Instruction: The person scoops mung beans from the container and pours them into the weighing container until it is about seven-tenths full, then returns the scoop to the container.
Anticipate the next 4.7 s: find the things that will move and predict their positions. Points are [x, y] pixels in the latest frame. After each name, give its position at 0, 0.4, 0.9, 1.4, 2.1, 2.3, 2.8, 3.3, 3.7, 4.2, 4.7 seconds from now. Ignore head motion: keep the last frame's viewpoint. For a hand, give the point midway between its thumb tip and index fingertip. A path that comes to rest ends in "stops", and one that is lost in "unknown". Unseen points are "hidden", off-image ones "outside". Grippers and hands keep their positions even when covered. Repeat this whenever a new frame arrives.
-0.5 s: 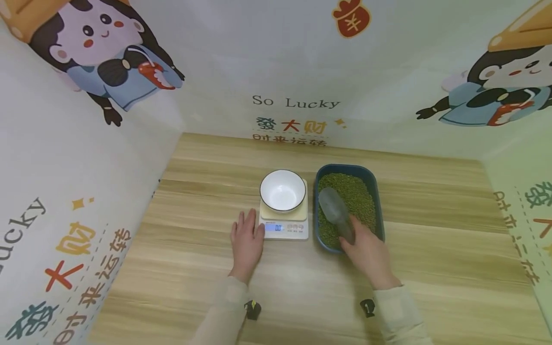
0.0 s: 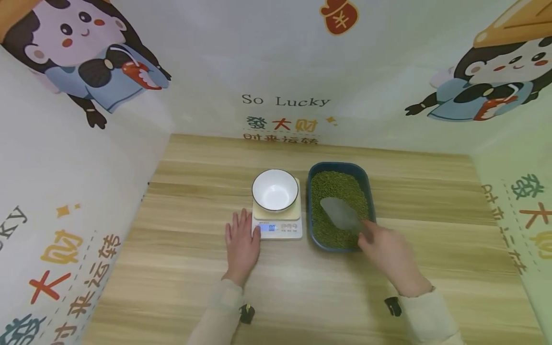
translucent plastic scoop: [347, 217] [367, 228] [365, 234] [344, 223] [330, 210] [327, 204] [331, 204] stops
right hand: [348, 224] [379, 236] [371, 238] [343, 225] [329, 212] stops

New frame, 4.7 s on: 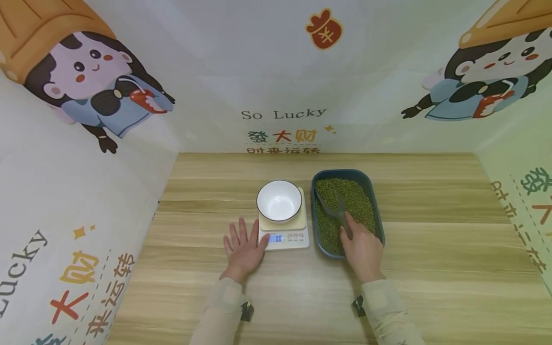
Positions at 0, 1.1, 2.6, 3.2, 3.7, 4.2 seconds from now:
translucent plastic scoop: [336, 206] [338, 204] [349, 193] [339, 190] [325, 185] [310, 192]
right hand: [333, 216] [335, 215] [344, 212] [340, 210] [332, 198] [319, 198]

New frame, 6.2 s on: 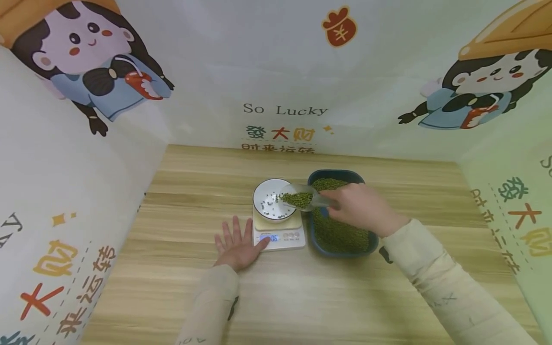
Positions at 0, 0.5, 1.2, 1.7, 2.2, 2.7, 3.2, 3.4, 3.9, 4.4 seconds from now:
translucent plastic scoop: [304, 199] [303, 196] [303, 194] [302, 196] [304, 197] [305, 195] [305, 196] [314, 194] [361, 202] [373, 243]
right hand: [315, 199] [313, 197] [313, 196] [311, 196] [312, 196] [314, 196] [315, 197] [321, 195] [366, 202] [375, 231]

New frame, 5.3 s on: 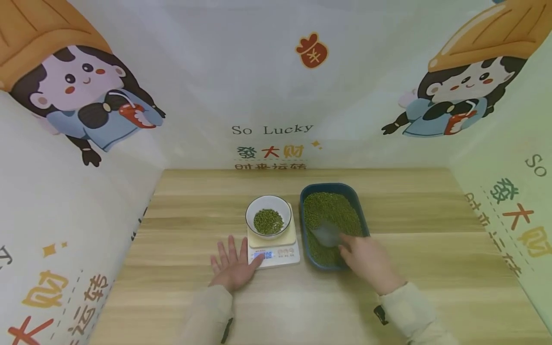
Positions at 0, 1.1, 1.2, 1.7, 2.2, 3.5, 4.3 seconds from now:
translucent plastic scoop: [330, 236] [326, 225] [326, 225] [326, 224] [327, 223] [327, 219] [327, 217]

